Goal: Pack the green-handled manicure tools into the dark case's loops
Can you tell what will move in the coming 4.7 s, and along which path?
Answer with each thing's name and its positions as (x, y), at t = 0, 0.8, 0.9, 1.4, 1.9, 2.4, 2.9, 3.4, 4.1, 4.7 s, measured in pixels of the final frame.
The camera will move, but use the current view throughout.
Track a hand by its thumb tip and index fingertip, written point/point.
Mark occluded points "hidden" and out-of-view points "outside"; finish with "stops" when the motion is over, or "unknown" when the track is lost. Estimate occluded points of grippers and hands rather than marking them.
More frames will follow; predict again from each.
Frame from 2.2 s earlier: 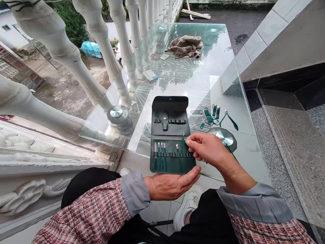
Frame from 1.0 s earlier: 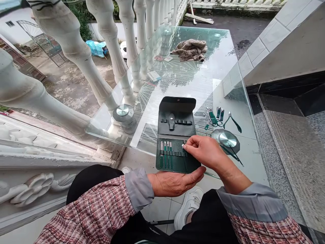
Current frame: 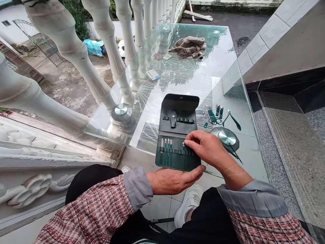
green tweezers: hidden (231, 146) (230, 145) (226, 143) (225, 144) (222, 145) (219, 146) (221, 147) (224, 142) (220, 145)
left hand: (187, 193)/(207, 179) (177, 174)/(196, 174) (176, 168)/(192, 167) (181, 180)/(197, 175) (183, 181)/(197, 168) (182, 182)/(200, 178) (180, 179)/(199, 174) (181, 183)/(198, 177) (180, 179)/(200, 174) (179, 177)/(199, 172)
right hand: (187, 141)/(187, 144) (236, 143)/(235, 144) (232, 146)/(231, 148) (230, 148)/(226, 150) (227, 145)/(222, 141) (224, 146)/(222, 147) (220, 147)/(219, 148) (218, 147)/(218, 144) (221, 142)/(225, 148) (218, 145)/(221, 144)

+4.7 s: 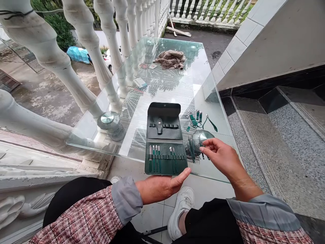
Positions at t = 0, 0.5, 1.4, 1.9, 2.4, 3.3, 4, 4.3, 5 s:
green tweezers: (201, 148) (195, 145) (197, 141) (200, 140) (203, 145) (186, 142) (181, 139) (169, 143) (162, 143)
left hand: (166, 182)/(185, 175) (165, 180)/(183, 172) (171, 186)/(183, 171) (174, 199)/(189, 185) (173, 200)/(186, 186) (174, 201)/(188, 183) (177, 200)/(188, 205) (165, 201)/(165, 198) (150, 160)/(146, 150)
right hand: (199, 147)/(202, 146) (197, 150)/(198, 151) (196, 145)/(201, 150) (195, 146)/(197, 135) (198, 142)/(194, 143) (178, 142)/(188, 149) (174, 140)/(177, 140) (163, 144)/(168, 142) (158, 144)/(160, 145)

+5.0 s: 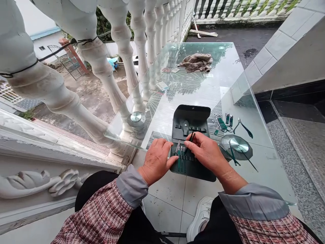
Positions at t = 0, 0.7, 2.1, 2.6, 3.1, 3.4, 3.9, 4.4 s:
dark manicure case: (192, 142) (192, 142) (192, 138) (191, 137) (186, 137) (181, 136) stops
green tweezers: (189, 141) (193, 140) (185, 141) (177, 139) (173, 142) (168, 146) (168, 148) hidden
left hand: (176, 156)/(173, 147) (179, 142)/(177, 144) (186, 184)/(182, 185) (187, 182)/(184, 183) (187, 182)/(183, 183) (186, 182)/(182, 182) (186, 183)/(182, 185) (179, 149)/(177, 154)
right hand: (186, 142)/(187, 143) (188, 139)/(191, 136) (187, 128)/(189, 132) (175, 127)/(177, 128) (173, 129)/(174, 135) (167, 137)/(166, 138) (168, 138)/(165, 137) (184, 146)/(178, 145)

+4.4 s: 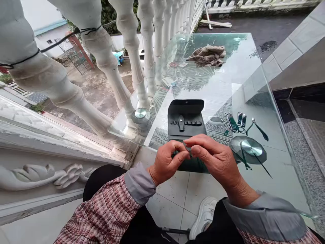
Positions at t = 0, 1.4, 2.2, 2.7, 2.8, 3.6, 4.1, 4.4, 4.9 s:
dark manicure case: (187, 134) (178, 137) (181, 134) (187, 136) stops
green-handled flat nail file: hidden (206, 182) (207, 156) (189, 141) (186, 141) stops
left hand: (186, 151)/(183, 155) (183, 174)/(179, 175) (187, 173)/(183, 174) (183, 176)/(181, 175) (184, 176)/(186, 173) (186, 176)/(184, 173) stops
right hand: (192, 148)/(185, 146) (197, 161)/(195, 165) (213, 140)/(212, 143) (192, 128)/(192, 129) (189, 129)/(189, 130) (184, 130)/(184, 129) (185, 131)/(186, 131) (185, 131)/(188, 131) (184, 133)/(185, 133)

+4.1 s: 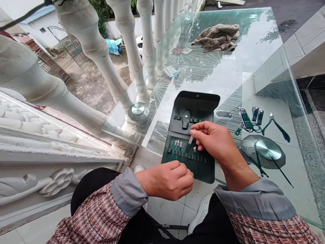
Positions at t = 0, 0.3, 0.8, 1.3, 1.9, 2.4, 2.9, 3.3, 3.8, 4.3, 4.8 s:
green-handled flat nail file: (189, 143) (191, 143) (189, 145) (193, 143) (192, 145) (190, 151) (189, 153) (189, 153) (192, 148) stops
left hand: (189, 183)/(188, 179) (190, 183)/(189, 178) (190, 185)/(189, 179) (189, 183)/(188, 179) (190, 184)/(189, 179) (188, 183)/(189, 179) (188, 183)/(188, 179) (189, 185)/(192, 179) (189, 181)/(196, 177) (195, 182)/(197, 164) (189, 176)/(195, 169)
right hand: (189, 131)/(190, 130) (189, 131)/(192, 130) (189, 133)/(189, 132) (192, 132)/(193, 132) (190, 134)/(189, 134) (191, 135)/(190, 141) (194, 137)/(191, 141) (193, 140)/(189, 142) (197, 138)/(189, 137) (217, 150)/(208, 147) (216, 159)/(204, 150)

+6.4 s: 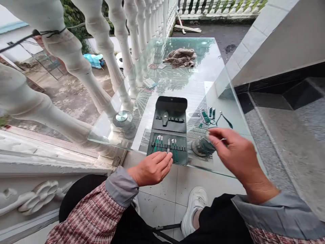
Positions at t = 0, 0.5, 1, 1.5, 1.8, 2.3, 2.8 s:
thin green-handled metal pick: hidden (211, 143) (212, 139) (202, 138) (183, 132) (176, 130) (173, 132)
left hand: (170, 168)/(174, 162) (173, 170)/(179, 165) (179, 181)/(182, 176) (191, 195)/(193, 186) (185, 185)/(188, 177) (174, 174)/(177, 168) (174, 173)/(176, 169)
right hand: (210, 138)/(206, 135) (214, 144)/(214, 146) (214, 144)/(214, 148) (202, 137)/(201, 132) (180, 134)/(181, 124) (175, 131)/(175, 124) (173, 132)/(171, 126)

